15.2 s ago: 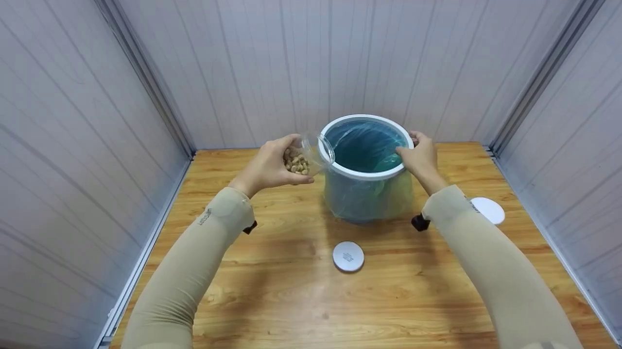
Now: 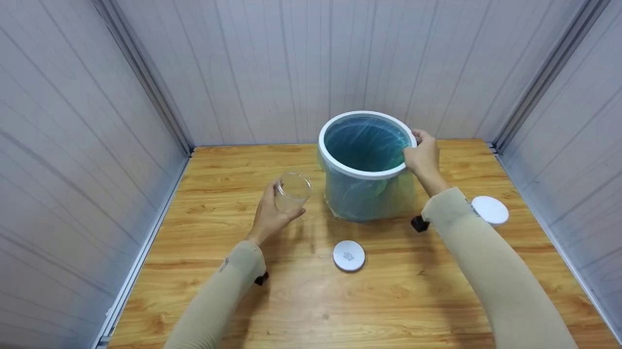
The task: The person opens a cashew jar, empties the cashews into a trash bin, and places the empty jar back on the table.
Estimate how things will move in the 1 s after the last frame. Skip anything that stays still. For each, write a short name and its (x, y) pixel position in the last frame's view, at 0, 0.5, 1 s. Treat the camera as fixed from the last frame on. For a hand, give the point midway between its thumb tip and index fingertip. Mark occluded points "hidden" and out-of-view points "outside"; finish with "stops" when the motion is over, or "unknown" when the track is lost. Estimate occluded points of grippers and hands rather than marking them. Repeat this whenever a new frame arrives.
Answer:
short clear open jar: (292, 194) (283, 197) (283, 205)
left hand: (291, 192) (284, 198) (282, 206)

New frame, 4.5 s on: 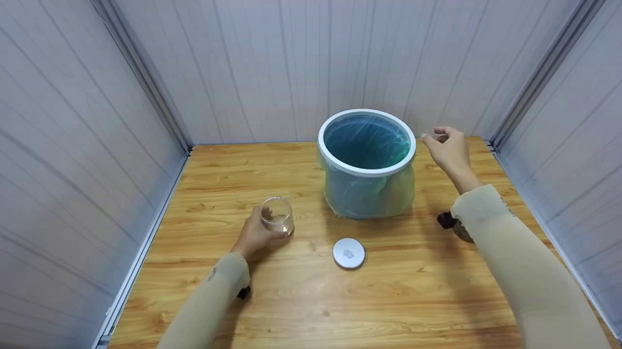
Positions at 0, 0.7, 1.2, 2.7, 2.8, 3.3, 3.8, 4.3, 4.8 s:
tall nut jar with white lid: (466, 232) (466, 232) (466, 232) (466, 232) (466, 232) (466, 232) (491, 227) stops
right hand: (424, 131) (436, 139) (444, 146) (463, 178) (463, 181) (467, 192) (469, 199) stops

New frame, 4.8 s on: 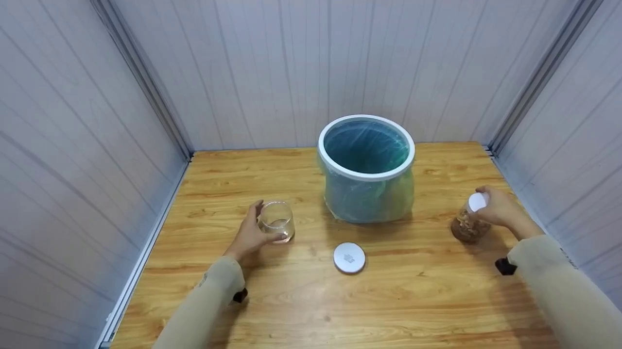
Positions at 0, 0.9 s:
tall nut jar with white lid: (473, 218) (461, 207)
left hand: (272, 215) (270, 202)
right hand: (471, 202) (458, 191)

